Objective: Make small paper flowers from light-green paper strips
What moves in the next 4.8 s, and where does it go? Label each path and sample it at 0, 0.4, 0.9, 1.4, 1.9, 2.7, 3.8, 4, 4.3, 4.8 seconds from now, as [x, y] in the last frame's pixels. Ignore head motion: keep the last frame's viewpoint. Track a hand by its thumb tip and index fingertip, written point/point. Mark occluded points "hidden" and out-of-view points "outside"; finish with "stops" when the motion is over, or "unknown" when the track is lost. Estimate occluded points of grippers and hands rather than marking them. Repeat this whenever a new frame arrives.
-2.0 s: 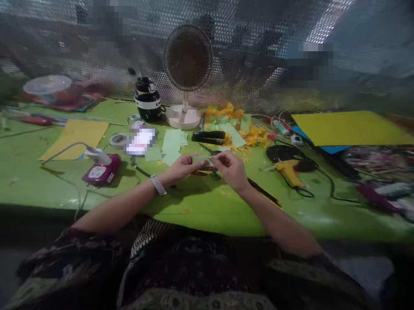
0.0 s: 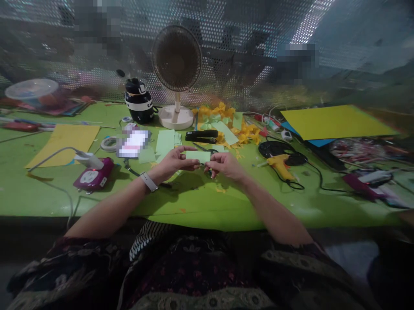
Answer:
left hand: [198, 162]/[197, 151] [198, 162]/[197, 150] [197, 163]/[196, 149] [193, 154]/[191, 146] [193, 150]/[191, 147] [199, 163]/[192, 154] [195, 148]/[199, 159] [192, 157]/[196, 154] [193, 156]/[197, 151] [193, 150]/[201, 150]
right hand: [203, 165]/[207, 167] [203, 162]/[208, 167] [202, 162]/[208, 168] [203, 161]/[206, 165] [206, 163]/[207, 166] [227, 153]/[219, 152] [208, 158]/[208, 162] [197, 167]/[194, 168] [198, 167]/[191, 157] [198, 158]/[198, 160]

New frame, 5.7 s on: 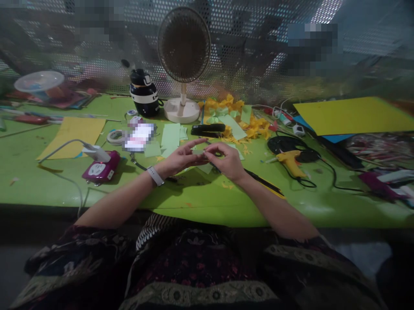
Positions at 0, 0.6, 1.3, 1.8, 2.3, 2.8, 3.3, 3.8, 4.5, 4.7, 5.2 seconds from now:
light-green paper strip: [199, 154] [199, 153] [204, 153] [204, 155] [204, 151] [202, 153] [206, 145] [203, 153] [198, 152] [196, 151] [202, 171]
light-green paper strip: [206, 168] [206, 168] [206, 168] [206, 168] [206, 168] [206, 168] [206, 168] [206, 168] [206, 168] [206, 168] [209, 155]
left hand: [203, 157]/[209, 140] [203, 157]/[209, 140] [204, 157]/[206, 151] [204, 154]/[201, 157] [205, 152]/[200, 157] [203, 161]/[200, 162] [200, 150]/[199, 149] [202, 148]/[196, 152] [197, 144]/[191, 148] [198, 145]/[189, 150] [205, 169]/[196, 172]
right hand: [205, 153]/[205, 154] [205, 153]/[205, 153] [205, 152]/[207, 154] [203, 152]/[208, 152] [205, 156]/[208, 157] [205, 159]/[208, 160] [209, 150]/[210, 151] [201, 156]/[206, 157] [203, 159]/[209, 161] [203, 167]/[209, 167] [209, 154]/[216, 155]

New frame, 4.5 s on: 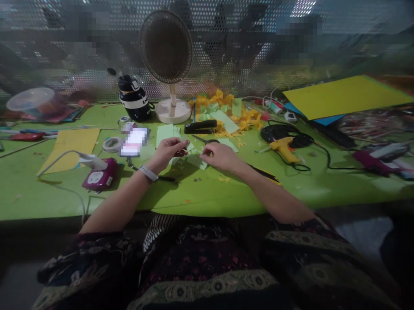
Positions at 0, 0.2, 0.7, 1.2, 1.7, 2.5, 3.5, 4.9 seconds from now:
light-green paper strip: [192, 150] [190, 150] [197, 168] [196, 156] [196, 153] [196, 151] [199, 150] [196, 153]
light-green paper strip: [197, 162] [197, 162] [202, 151] [202, 164] stops
left hand: [190, 143]/[185, 147] [190, 143]/[183, 149] [201, 166]/[192, 169] [196, 153]/[193, 157] [199, 152]/[195, 155] [198, 149]/[195, 151] [200, 151]/[201, 153] [202, 159]/[200, 164]
right hand: [198, 157]/[204, 158] [199, 165]/[205, 163] [203, 151]/[210, 151] [199, 161]/[196, 153] [197, 154]/[200, 154] [196, 152]/[199, 153] [197, 147]/[203, 149] [197, 149]/[205, 156]

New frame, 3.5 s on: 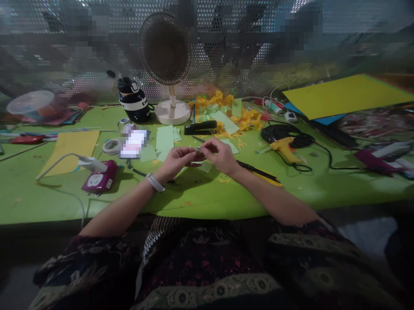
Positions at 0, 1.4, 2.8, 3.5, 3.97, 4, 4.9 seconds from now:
light-green paper strip: [199, 151] [196, 154] [195, 150] [194, 150] [190, 145] [190, 145] [185, 137]
black-handled scissors: [201, 140] [201, 140] [209, 145] [210, 147] [210, 145] [210, 145] [198, 153]
left hand: [201, 153]/[201, 154] [202, 160]/[200, 165] [196, 148]/[191, 150] [195, 148]/[192, 149] [190, 142]/[188, 145] [189, 142]/[187, 144] [186, 138]/[184, 143]
right hand: [197, 148]/[203, 150] [197, 151]/[206, 158] [213, 152]/[218, 152] [214, 153]/[219, 153] [213, 152]/[213, 147] [212, 152]/[212, 147] [191, 159]/[202, 156]

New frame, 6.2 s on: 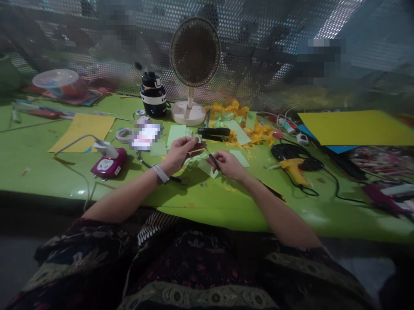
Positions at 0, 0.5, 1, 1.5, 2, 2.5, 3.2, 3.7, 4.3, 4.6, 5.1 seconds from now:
light-green paper strip: [208, 169] [208, 169] [208, 169] [208, 169] [208, 169] [208, 169] [208, 169] [208, 169] [208, 169] [208, 169] [215, 156]
black-handled scissors: [212, 157] [212, 156] [212, 156] [212, 156] [211, 156] [212, 156] [217, 150] [221, 150] [214, 146] stops
left hand: [199, 138]/[196, 142] [201, 140]/[198, 144] [199, 139]/[197, 143] [199, 139]/[197, 144] [198, 139]/[196, 142] [197, 139]/[195, 142] [194, 136]/[194, 142] [201, 148]/[201, 139] [206, 149]/[203, 137] [207, 151]/[206, 143] [202, 150]/[202, 147]
right hand: [203, 160]/[213, 163] [204, 159]/[213, 162] [203, 158]/[212, 163] [204, 159]/[213, 163] [203, 159]/[212, 163] [204, 159]/[213, 164] [216, 156]/[223, 156] [220, 154]/[224, 155] [205, 156]/[204, 156] [209, 155]/[211, 159] [215, 159]/[220, 161]

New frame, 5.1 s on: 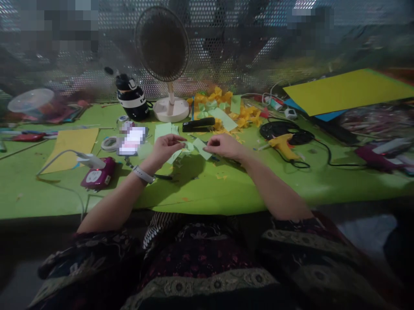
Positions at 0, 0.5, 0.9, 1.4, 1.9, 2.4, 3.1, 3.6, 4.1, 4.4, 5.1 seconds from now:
light-green paper strip: [202, 148] [197, 146] [192, 147] [192, 146] [194, 148] [194, 147] [198, 152] [196, 151] [193, 145] [187, 137] [188, 140]
black-handled scissors: [195, 138] [195, 138] [195, 138] [195, 138] [195, 138] [195, 138] [195, 138] [195, 138] [195, 138] [195, 138] [206, 145]
left hand: [187, 145]/[187, 142] [194, 144]/[196, 148] [191, 142]/[186, 149] [196, 152]/[195, 151] [196, 151]/[197, 152] [195, 149]/[198, 152] [196, 154]/[193, 157] [200, 153]/[198, 159] [196, 148]/[191, 152] [191, 141]/[184, 146] [191, 143]/[188, 146]
right hand: [201, 151]/[208, 153] [197, 151]/[204, 152] [202, 153]/[192, 149] [193, 150]/[197, 150] [193, 146]/[201, 147] [192, 147]/[201, 148] [194, 145]/[204, 154] [194, 143]/[204, 153] [192, 146]/[199, 155] [208, 138]/[211, 141] [211, 151]/[215, 150]

